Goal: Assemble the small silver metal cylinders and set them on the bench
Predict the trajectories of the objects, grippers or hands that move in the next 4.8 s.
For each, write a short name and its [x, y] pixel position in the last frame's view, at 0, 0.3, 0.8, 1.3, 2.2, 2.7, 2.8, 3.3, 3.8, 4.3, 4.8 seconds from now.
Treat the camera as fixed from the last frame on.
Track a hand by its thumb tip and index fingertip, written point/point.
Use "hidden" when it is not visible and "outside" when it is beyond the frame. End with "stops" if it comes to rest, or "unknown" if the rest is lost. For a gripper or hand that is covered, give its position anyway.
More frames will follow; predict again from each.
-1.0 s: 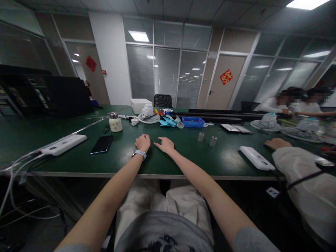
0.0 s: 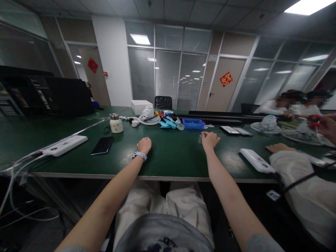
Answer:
small silver metal cylinder: hidden hidden hidden [174, 137] [165, 140] [174, 134] [186, 130] [213, 139] [213, 142] stops
left hand: [148, 140]/[152, 143] [148, 140]/[151, 142] [149, 141]/[151, 143] [156, 139]/[159, 140] [158, 138]/[157, 139] [160, 144]/[157, 143] [160, 144]/[157, 144] [160, 144]/[158, 143] [147, 137]/[150, 137] [148, 141]/[152, 142] [149, 142]/[152, 142]
right hand: [204, 133]/[203, 133] [204, 134]/[204, 135] [211, 142]/[218, 136] [170, 137]/[176, 128] [160, 144]/[164, 134] [169, 137]/[173, 130] [182, 131]/[186, 125] [211, 140]/[215, 136] [186, 134]/[186, 130] [163, 140]/[164, 140] [216, 136]/[217, 136]

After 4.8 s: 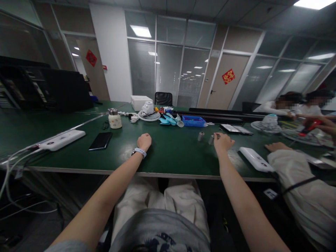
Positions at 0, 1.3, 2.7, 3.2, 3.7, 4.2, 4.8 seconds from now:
small silver metal cylinder: [201, 137] [202, 136] [163, 137] [190, 132] [202, 135] stops
left hand: [148, 138]/[151, 139] [150, 138]/[153, 139] [156, 133]/[154, 133] [156, 139]/[153, 139] [155, 138]/[152, 137] [144, 136]/[149, 135] [146, 137]/[150, 137]
right hand: [217, 134]/[217, 134] [199, 137]/[205, 133] [158, 140]/[162, 137] [186, 133]/[190, 131] [199, 134]/[207, 130] [153, 140]/[155, 138] [163, 136]/[163, 135]

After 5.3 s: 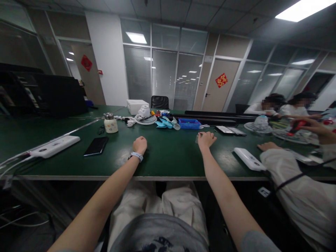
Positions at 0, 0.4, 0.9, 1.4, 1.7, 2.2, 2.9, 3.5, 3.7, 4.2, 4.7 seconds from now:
small silver metal cylinder: hidden hidden hidden hidden hidden [208, 139] [160, 140] [160, 141] [160, 141] [169, 135] [212, 139]
left hand: [144, 141]/[147, 142] [144, 141]/[147, 142] [144, 141]/[148, 142] [144, 141]/[147, 142] [144, 141]/[148, 142] [144, 141]/[148, 142] [152, 136]/[155, 136] [159, 138]/[158, 138] [155, 136]/[153, 136] [152, 139]/[149, 140] [147, 138]/[147, 141]
right hand: [201, 133]/[201, 134] [201, 134]/[201, 134] [202, 134]/[202, 134] [201, 134]/[201, 135] [206, 137]/[212, 134] [206, 142]/[210, 140] [156, 143]/[157, 138] [155, 146]/[156, 141] [155, 145]/[157, 141] [165, 136]/[168, 133] [210, 139]/[214, 138]

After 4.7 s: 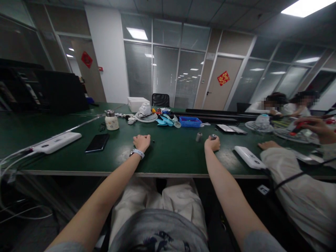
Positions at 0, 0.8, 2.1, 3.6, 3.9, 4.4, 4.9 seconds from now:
small silver metal cylinder: [198, 137] [198, 137] [198, 137] [163, 140] [162, 140] [174, 133] [204, 134]
left hand: [148, 136]/[148, 138] [147, 136]/[147, 139] [148, 136]/[148, 139] [161, 136]/[161, 136] [158, 134]/[157, 135] [156, 140]/[154, 141] [156, 140]/[154, 141]
right hand: [210, 137]/[214, 136] [154, 141]/[157, 138] [214, 136]/[217, 135] [158, 142]/[160, 140] [159, 142]/[161, 140] [171, 133]/[173, 134] [201, 134]/[204, 136]

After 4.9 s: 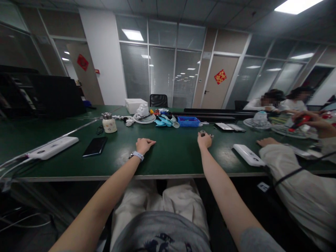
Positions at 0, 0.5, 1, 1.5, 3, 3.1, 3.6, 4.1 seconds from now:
small silver metal cylinder: [212, 138] [212, 138] [212, 138] [212, 138] [210, 137] [210, 137] [166, 134] [157, 139]
left hand: [155, 142]/[153, 142] [150, 136]/[149, 138] [148, 135]/[149, 138] [149, 135]/[149, 139] [149, 136]/[149, 139] [149, 136]/[149, 139] [155, 135]/[154, 137] [154, 134]/[154, 135]
right hand: [199, 133]/[202, 135] [180, 132]/[184, 128] [152, 143]/[154, 143] [193, 130]/[193, 130] [207, 138]/[213, 137] [208, 139]/[214, 137] [165, 137]/[166, 130] [155, 143]/[156, 134]

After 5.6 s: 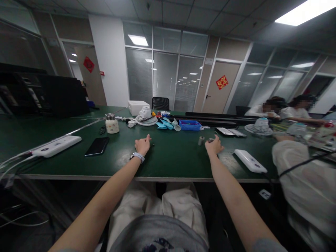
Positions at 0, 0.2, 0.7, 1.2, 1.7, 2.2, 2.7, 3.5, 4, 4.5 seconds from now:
small silver metal cylinder: [201, 141] [201, 141] [201, 141] [201, 141] [201, 141] [201, 141] [191, 140] [175, 139] [163, 144] [163, 143]
left hand: [149, 135]/[150, 140] [145, 134]/[148, 138] [145, 134]/[148, 139] [146, 134]/[149, 140] [146, 134]/[149, 141] [146, 134]/[149, 141] [147, 135]/[150, 142] [156, 137]/[156, 139] [162, 141]/[161, 140] [155, 141]/[153, 142]
right hand: [209, 141]/[215, 135] [191, 136]/[191, 130] [151, 144]/[153, 144] [201, 133]/[203, 134] [212, 136]/[213, 138] [212, 136]/[212, 138] [201, 136]/[204, 130] [171, 142]/[175, 138] [159, 148]/[163, 144] [159, 148]/[163, 144]

